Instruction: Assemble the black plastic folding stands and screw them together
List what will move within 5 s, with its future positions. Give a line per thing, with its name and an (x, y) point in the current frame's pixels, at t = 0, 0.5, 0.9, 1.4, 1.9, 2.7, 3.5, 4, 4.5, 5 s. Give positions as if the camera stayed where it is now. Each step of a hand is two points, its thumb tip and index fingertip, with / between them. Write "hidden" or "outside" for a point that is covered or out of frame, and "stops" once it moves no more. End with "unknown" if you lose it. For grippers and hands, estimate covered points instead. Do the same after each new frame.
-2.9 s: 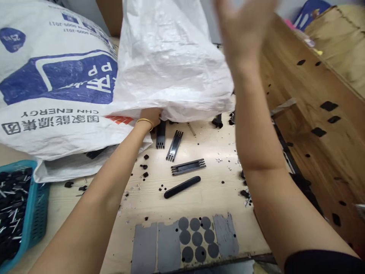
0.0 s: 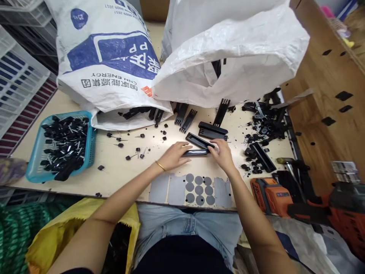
black slotted plastic channel arm: (200, 142) (204, 140) (203, 140) (208, 151) (204, 155) (207, 168) (229, 168) (210, 174) (216, 179) (198, 176)
flat black slotted plastic arm: (195, 152) (198, 151) (198, 151) (198, 152) (203, 139) stops
bunch of short black plastic links: hidden hidden hidden (154, 135) (148, 135) (146, 133) (142, 137) stops
short black ball-end link: hidden hidden hidden hidden hidden (154, 137) (180, 183) (186, 173) (183, 176) (189, 176)
left hand: (190, 157)/(194, 147) (144, 97)/(141, 98) unknown
right hand: (210, 146)/(209, 142) (210, 146)/(211, 142) (209, 145)/(210, 143) (208, 161)/(211, 155) (207, 163)/(211, 160) (208, 178)/(213, 174) (230, 176)/(235, 179) (209, 184)/(216, 181) (217, 173)/(219, 168) (196, 179)/(198, 172)

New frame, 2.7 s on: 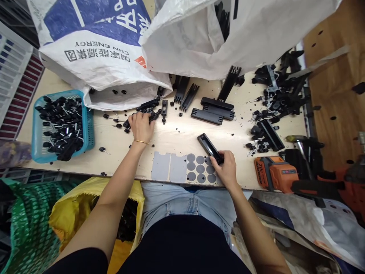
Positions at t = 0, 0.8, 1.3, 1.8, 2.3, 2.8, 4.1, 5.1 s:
black slotted plastic channel arm: (210, 148) (233, 148) (214, 155) (218, 159) (200, 156) (202, 156) (206, 160) (192, 158)
short black ball-end link: (153, 116) (181, 162) (188, 152) (185, 156) (190, 155) (196, 151) (191, 152) (172, 172)
black forked stand arm: hidden hidden hidden hidden hidden hidden (305, 103) (210, 149)
left hand: (153, 120)/(151, 116) (182, 159)/(180, 151) (187, 156)/(191, 145) (188, 155)/(188, 148) (194, 155)/(194, 148) (197, 151)/(199, 146) (195, 151)/(197, 145) (195, 160)/(199, 146)
right hand: (210, 157)/(215, 154) (234, 154)/(239, 158) (212, 163)/(219, 160) (220, 153)/(222, 148) (198, 158)/(200, 152) (201, 158)/(199, 149) (294, 108)/(297, 103) (218, 146)/(220, 147)

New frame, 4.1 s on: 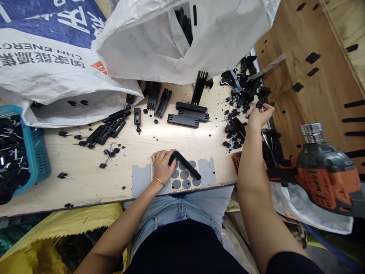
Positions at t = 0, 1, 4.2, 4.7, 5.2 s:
black slotted plastic channel arm: (187, 164) (173, 165) (165, 168) (165, 168) (173, 164)
short black ball-end link: (172, 159) (153, 184) (156, 182) (156, 182) (159, 188)
black forked stand arm: (262, 100) (190, 151) (203, 148) stops
thin metal screw: hidden hidden hidden (292, 161) (217, 171)
left hand: (175, 157)/(177, 150) (177, 166)/(179, 151) (218, 169)/(225, 155) (203, 162)/(208, 156) (178, 157)/(179, 149)
right hand: (255, 105)/(257, 100) (197, 148)/(200, 148) unknown

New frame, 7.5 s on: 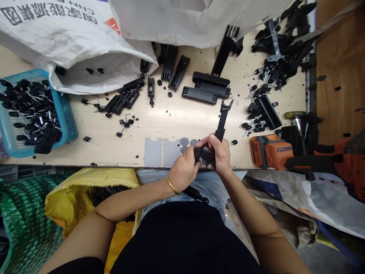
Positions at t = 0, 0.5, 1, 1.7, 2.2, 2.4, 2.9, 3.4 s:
black slotted plastic channel arm: (197, 156) (199, 158) (206, 163) (205, 163) (206, 160) (206, 160) (193, 154) (182, 144)
short black ball-end link: (196, 195) (195, 197) (202, 197) (202, 197) (205, 194) (205, 194) (187, 181) (176, 168)
black forked stand arm: (221, 128) (213, 132) (228, 132) (227, 133) (236, 131) (237, 131) (225, 136) (205, 131)
left hand: (198, 162)/(197, 151) (199, 163)/(198, 155) (205, 169)/(208, 159) (204, 169)/(205, 162) (206, 166)/(208, 157) (207, 165)/(208, 157) (199, 159)/(198, 153) (188, 150)/(183, 146)
right hand: (209, 133)/(206, 149) (207, 133)/(208, 147) (221, 134)/(218, 149) (220, 135)/(215, 150) (227, 133)/(219, 149) (226, 133)/(219, 148) (218, 144)/(209, 149) (285, 172)/(285, 174)

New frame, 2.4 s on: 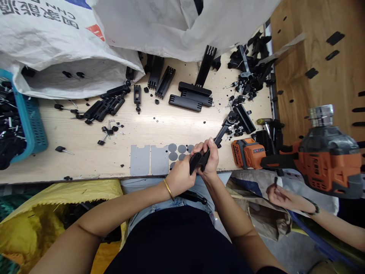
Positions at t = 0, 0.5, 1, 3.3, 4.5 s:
black slotted plastic channel arm: (194, 163) (182, 158) (170, 149) (169, 144) (178, 141)
short black ball-end link: (194, 197) (177, 186) (166, 173) (164, 168) (159, 158)
black forked stand arm: (220, 135) (208, 140) (190, 135) (186, 126) (206, 142)
left hand: (195, 168)/(195, 161) (188, 162)/(186, 157) (177, 154)/(172, 151) (175, 148)/(173, 146) (179, 143)/(177, 138)
right hand: (211, 137)/(205, 151) (204, 148)/(196, 152) (261, 169)/(262, 171) (242, 145)/(245, 138) (182, 148)/(184, 135)

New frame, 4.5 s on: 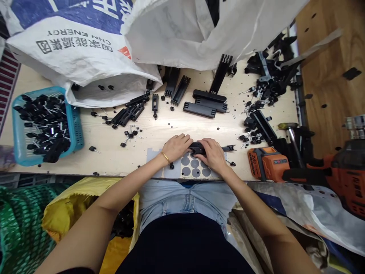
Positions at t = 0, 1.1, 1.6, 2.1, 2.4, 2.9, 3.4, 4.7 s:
black slotted plastic channel arm: (191, 148) (183, 143) (184, 142) (185, 140) (185, 141) (186, 139) (187, 141) (192, 145)
short black ball-end link: (172, 163) (168, 151) (169, 150) (169, 147) (169, 147) (170, 144) (171, 149) (174, 157)
black forked stand arm: (220, 150) (206, 152) (203, 153) (214, 156) (215, 157) (216, 158) (223, 156) (217, 155)
thin metal screw: hidden (208, 145) (201, 145) hidden hidden hidden hidden hidden
screw with black knob: hidden (123, 132) (119, 136) (155, 135) (165, 131) (170, 130) (170, 136) hidden
left hand: (191, 150)/(190, 144) (130, 137)/(129, 130) (123, 136)/(119, 131) (158, 136)/(157, 132) (165, 130)/(168, 127) (171, 128)/(174, 127) (174, 139)/(174, 135) (191, 148)/(191, 142)
right hand: (195, 155)/(197, 142) (213, 149)/(214, 143) (205, 146)/(200, 147) (200, 148)/(200, 145) (200, 147)/(202, 145) (200, 147)/(202, 145) (201, 153)/(200, 143) (206, 155)/(206, 140)

